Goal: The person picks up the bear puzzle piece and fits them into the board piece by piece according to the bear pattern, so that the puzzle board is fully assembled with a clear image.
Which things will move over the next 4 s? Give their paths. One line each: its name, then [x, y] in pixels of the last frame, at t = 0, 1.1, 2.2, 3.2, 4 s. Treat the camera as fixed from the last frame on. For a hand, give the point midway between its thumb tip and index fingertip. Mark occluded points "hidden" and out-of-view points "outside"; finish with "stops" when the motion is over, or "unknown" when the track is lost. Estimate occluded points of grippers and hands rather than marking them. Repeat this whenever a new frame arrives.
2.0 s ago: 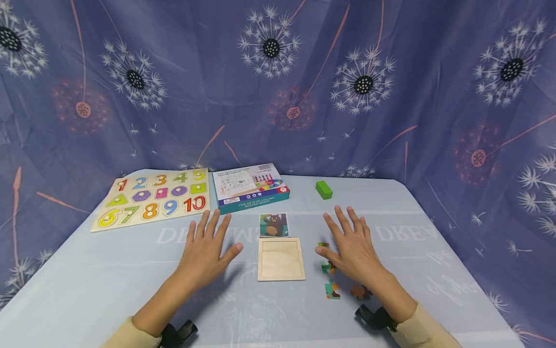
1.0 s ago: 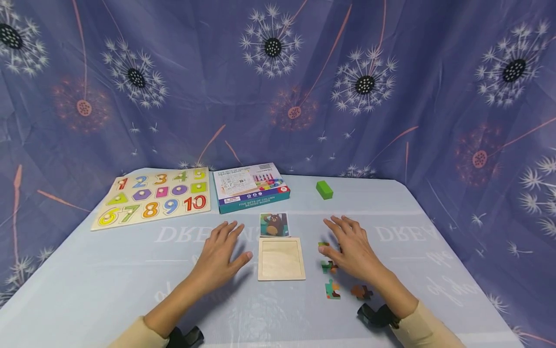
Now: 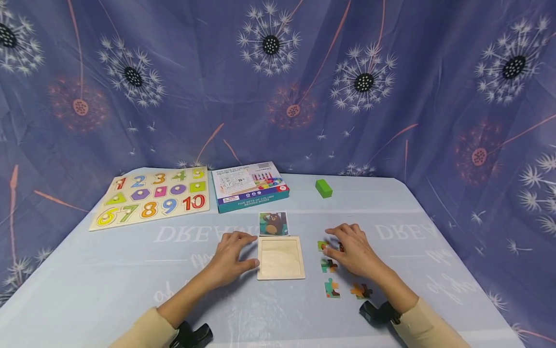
green and brown corner puzzle piece: [323, 246] [324, 246] [324, 246] [315, 245] [290, 240]
right hand: [326, 244] [328, 250] [329, 250] [320, 248] [293, 244]

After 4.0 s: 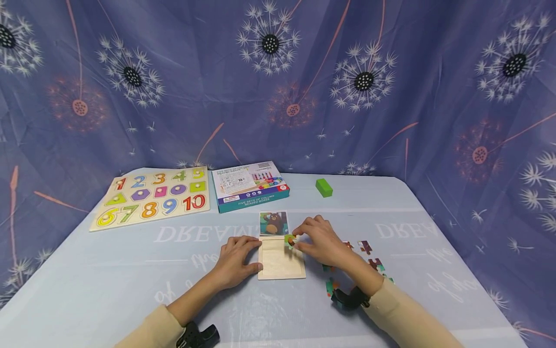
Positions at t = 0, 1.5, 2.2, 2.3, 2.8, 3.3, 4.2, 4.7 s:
green and brown corner puzzle piece: [291, 240] [270, 246] stops
right hand: [294, 243] [272, 247] [271, 248] [271, 248] [271, 248] [271, 246] [313, 238] [338, 243]

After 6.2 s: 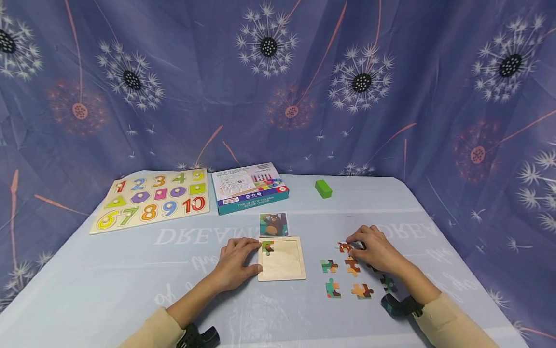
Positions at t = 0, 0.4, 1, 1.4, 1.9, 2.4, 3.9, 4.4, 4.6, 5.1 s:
brown bear face puzzle piece: [345, 247] [342, 246] [315, 241] [293, 242] [282, 245] stops
right hand: [350, 250] [348, 248] [320, 243] [298, 245] [285, 247] stops

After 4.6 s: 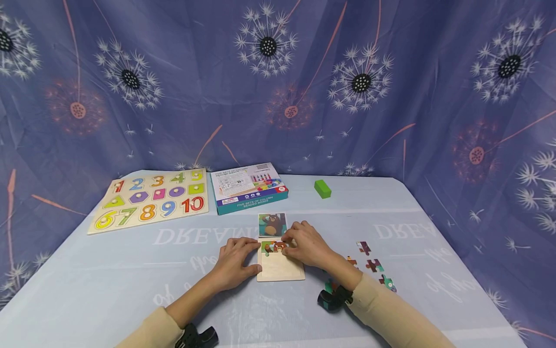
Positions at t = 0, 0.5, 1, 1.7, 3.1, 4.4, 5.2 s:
left hand: [260, 258] [261, 257] [272, 249] stops
right hand: [282, 250] [282, 250] [282, 250] [282, 250] [282, 250] [290, 241] [351, 242]

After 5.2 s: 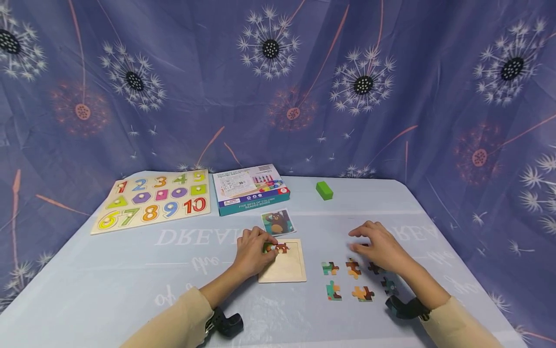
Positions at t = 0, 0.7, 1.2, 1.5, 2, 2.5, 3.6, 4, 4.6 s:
dark purple corner puzzle piece: [366, 247] [366, 249] [366, 249] [365, 249] [359, 246] [317, 247] [293, 249] stops
right hand: [353, 244] [372, 249] [372, 250] [372, 250] [365, 248] [322, 249] [296, 251] [295, 251] unknown

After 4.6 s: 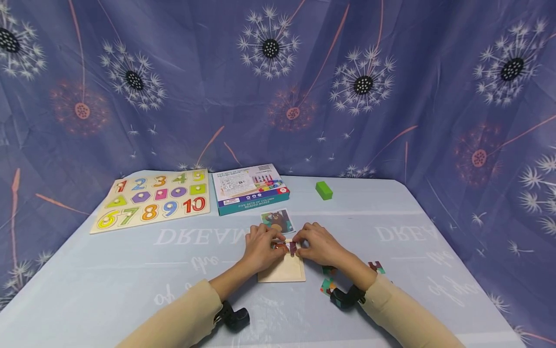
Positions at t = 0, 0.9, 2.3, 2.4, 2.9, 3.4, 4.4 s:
left hand: [285, 248] [286, 250] [285, 250] [282, 249] [260, 256] [259, 261] [259, 262]

